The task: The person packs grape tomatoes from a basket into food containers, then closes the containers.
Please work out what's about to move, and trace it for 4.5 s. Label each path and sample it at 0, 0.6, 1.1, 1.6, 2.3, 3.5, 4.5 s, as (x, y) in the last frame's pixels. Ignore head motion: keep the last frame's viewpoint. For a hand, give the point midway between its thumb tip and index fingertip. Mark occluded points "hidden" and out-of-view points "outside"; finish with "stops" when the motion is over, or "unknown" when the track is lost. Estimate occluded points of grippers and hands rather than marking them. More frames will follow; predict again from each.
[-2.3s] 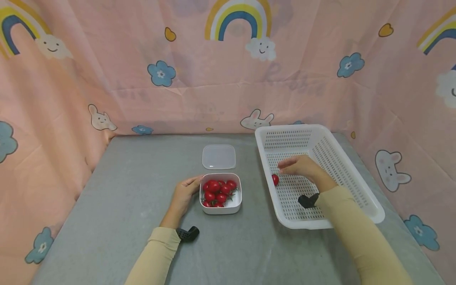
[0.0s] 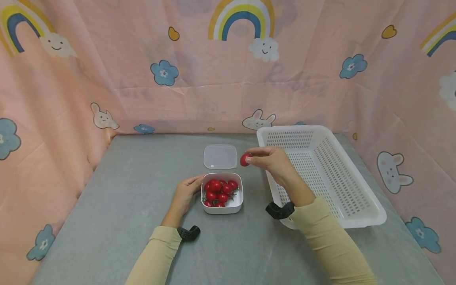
red grape tomato: (244, 160) (226, 172) (224, 186) (222, 195) (227, 204) stops
left hand: (212, 178) (212, 177) (212, 177) (212, 177) (212, 177) (208, 154) (205, 161)
right hand: (253, 155) (235, 166) (231, 182) (228, 191) (238, 161) (246, 157) (239, 158)

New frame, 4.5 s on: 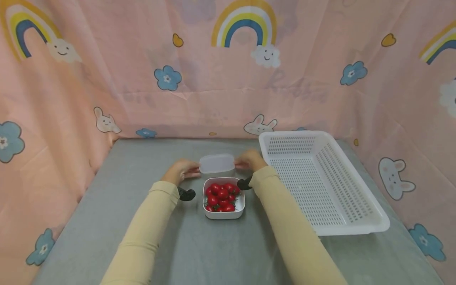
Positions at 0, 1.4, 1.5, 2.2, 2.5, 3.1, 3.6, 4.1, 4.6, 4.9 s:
translucent plastic lid: (217, 164) (223, 156) (223, 159) (224, 169) (224, 173) (223, 187) (223, 191) stops
left hand: (207, 165) (210, 154) (210, 157) (211, 169) (211, 175) (210, 182) (212, 184) (213, 188) (212, 181) (215, 179)
right hand: (241, 162) (250, 157) (251, 160) (253, 168) (254, 172) (250, 182) (250, 186) (250, 190) (249, 182) (247, 178)

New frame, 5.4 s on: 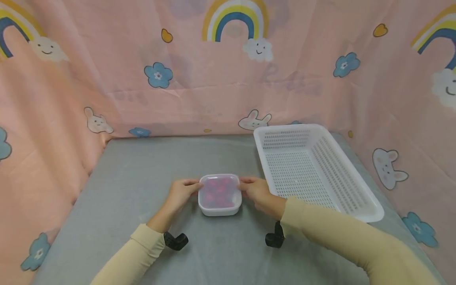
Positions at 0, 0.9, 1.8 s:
translucent plastic lid: (219, 192) (218, 190) (217, 180)
white food container with tomatoes: (219, 196) (218, 194) (217, 184)

